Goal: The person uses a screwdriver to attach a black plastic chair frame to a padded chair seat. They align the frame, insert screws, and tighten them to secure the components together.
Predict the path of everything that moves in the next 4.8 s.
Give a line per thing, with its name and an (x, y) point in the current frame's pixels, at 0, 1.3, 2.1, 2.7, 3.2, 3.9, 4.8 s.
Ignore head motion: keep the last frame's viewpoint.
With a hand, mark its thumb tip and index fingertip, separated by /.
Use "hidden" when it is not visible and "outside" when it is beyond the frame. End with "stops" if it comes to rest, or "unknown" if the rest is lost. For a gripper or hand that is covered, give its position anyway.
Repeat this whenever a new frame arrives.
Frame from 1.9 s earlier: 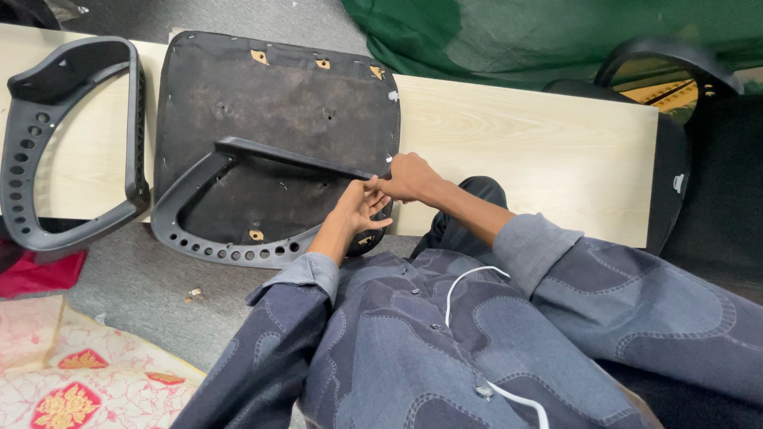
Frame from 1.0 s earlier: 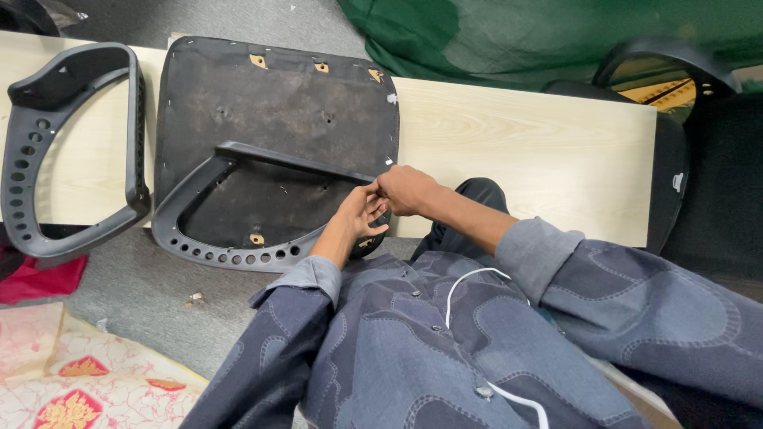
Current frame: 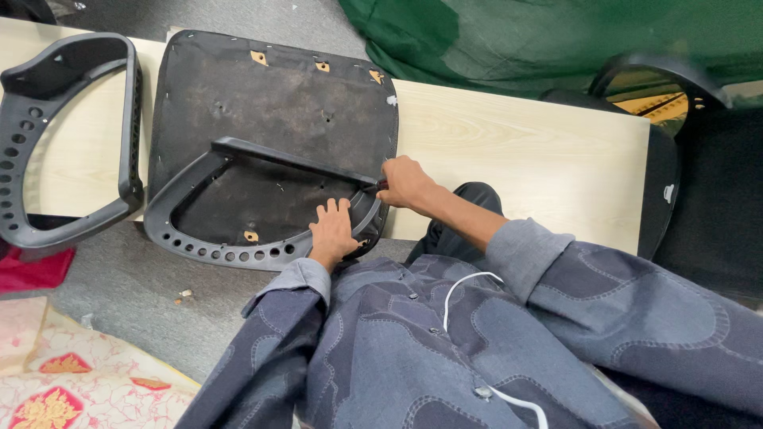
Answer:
red and black screwdriver: (377, 186) (368, 195) stops
left hand: (362, 244)/(346, 206) (347, 252)/(338, 218) (349, 249)/(338, 218) (353, 245)/(338, 218) (347, 243)/(338, 216) (342, 254)/(338, 216) (345, 255)/(340, 212)
right hand: (381, 194)/(394, 183) (387, 198)/(382, 192) (388, 199)/(384, 198) (377, 212)/(385, 202) (382, 207)/(391, 209) (381, 202)/(373, 196) (386, 199)/(381, 194)

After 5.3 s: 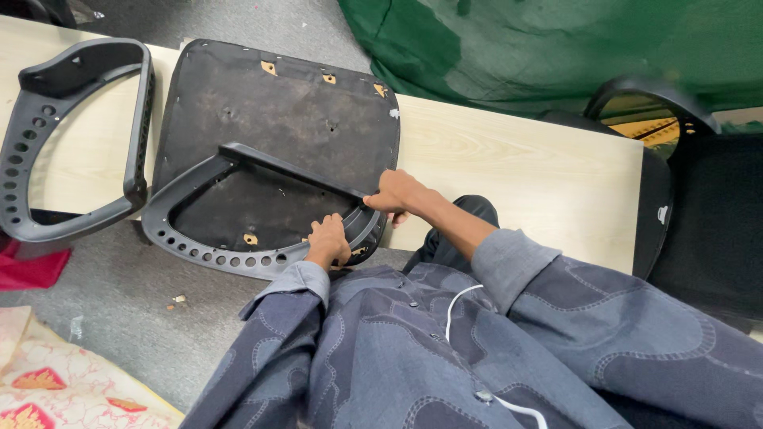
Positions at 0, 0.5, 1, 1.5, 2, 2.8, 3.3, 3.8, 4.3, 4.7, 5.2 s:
right hand: (365, 200)/(391, 213) (385, 208)/(387, 201) (381, 203)/(379, 197) (383, 200)/(389, 211) (384, 205)/(383, 203) (382, 208)/(375, 202) (373, 194)/(392, 209) (372, 209)/(386, 210) (372, 213)/(383, 202) (388, 214)/(385, 208) (385, 207)/(393, 216)

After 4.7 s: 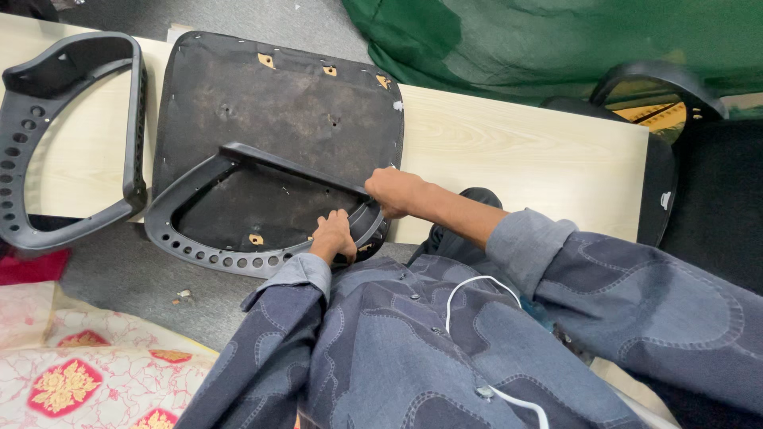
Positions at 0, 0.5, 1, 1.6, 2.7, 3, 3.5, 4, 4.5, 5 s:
right hand: (391, 206)/(388, 201) (387, 199)/(396, 209) (396, 209)/(393, 203) (384, 193)/(394, 206) (393, 204)/(392, 197) (389, 205)/(391, 199) (393, 211)/(385, 198) (382, 200)/(389, 208) (379, 215)/(389, 205) (371, 198)/(396, 200)

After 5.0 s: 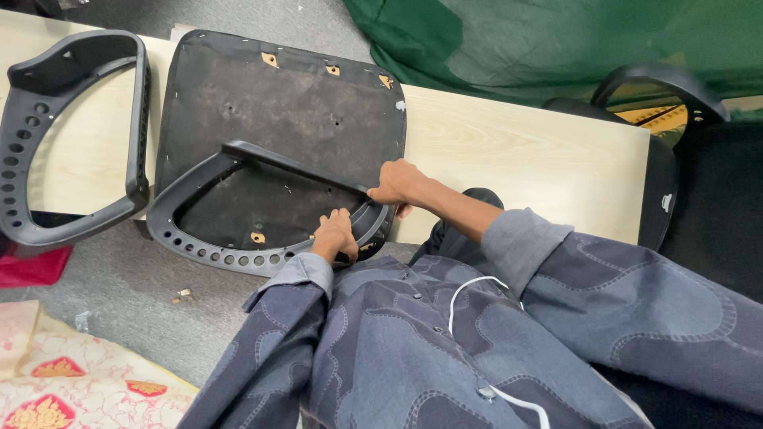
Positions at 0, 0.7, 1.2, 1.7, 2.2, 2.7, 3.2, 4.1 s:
left hand: (354, 262)/(344, 216) (355, 262)/(346, 216) (355, 261)/(346, 216) (355, 263)/(345, 217) (355, 261)/(345, 217) (368, 248)/(347, 207) (365, 241)/(364, 220) (363, 239)/(366, 208)
right hand: (370, 194)/(395, 197) (390, 195)/(395, 201) (391, 203)/(389, 194) (369, 201)/(396, 205) (394, 198)/(382, 197) (387, 202)/(394, 199) (380, 204)/(378, 198) (383, 199)/(403, 211)

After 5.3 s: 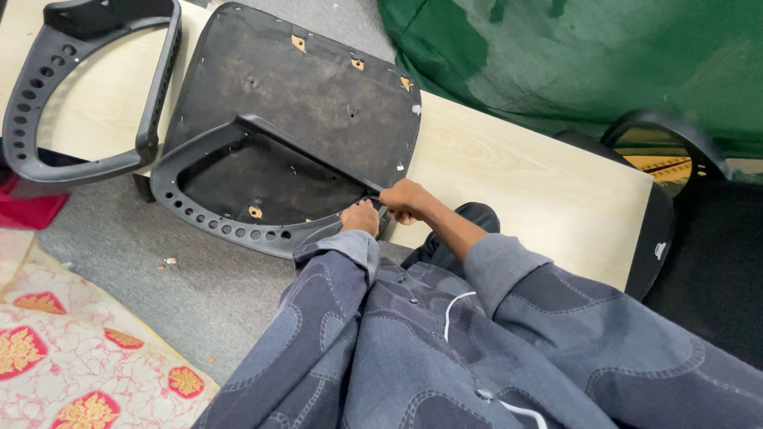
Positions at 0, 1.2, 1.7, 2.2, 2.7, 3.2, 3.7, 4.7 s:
right hand: (387, 201)/(393, 212) (396, 201)/(393, 194) (397, 191)/(398, 204) (393, 200)/(399, 196) (393, 196)/(404, 199) (380, 189)/(398, 203) (395, 203)/(390, 197) (383, 187)/(396, 191)

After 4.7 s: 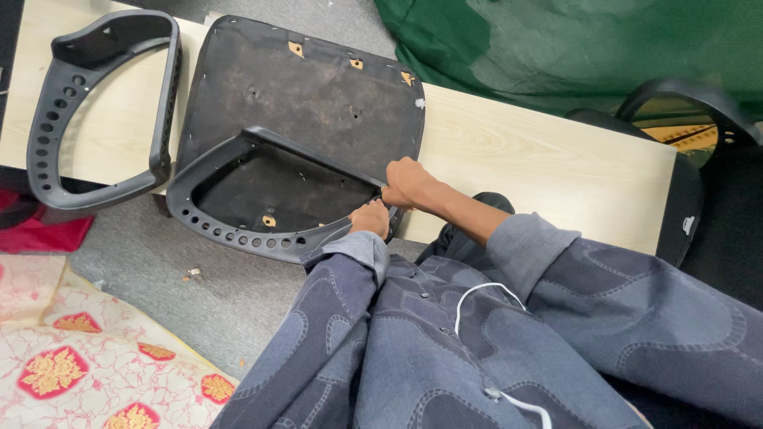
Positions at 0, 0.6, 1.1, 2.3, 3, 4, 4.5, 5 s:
red and black screwdriver: (384, 194) (385, 197) (393, 193) (417, 198) (438, 214) (413, 222) (409, 213) (417, 209)
black plastic armrest frame: (280, 195) (280, 195) (282, 196) (302, 199) (322, 204) stops
small metal screw: (303, 175) (303, 175) (303, 175) (303, 175) (303, 175) (338, 181) hidden hidden
left hand: (379, 232)/(377, 207) (379, 232)/(376, 207) (379, 227)/(380, 201) (375, 247)/(377, 214) (387, 241)/(382, 226) (341, 182)/(332, 189) (341, 185)/(335, 186) (332, 176)/(322, 171)
right hand: (390, 189)/(404, 192) (395, 195)/(406, 207) (407, 197)/(405, 192) (422, 194)/(431, 215) (449, 227)/(442, 233) (428, 238)/(426, 232) (424, 230)/(423, 225) (434, 224)/(433, 217)

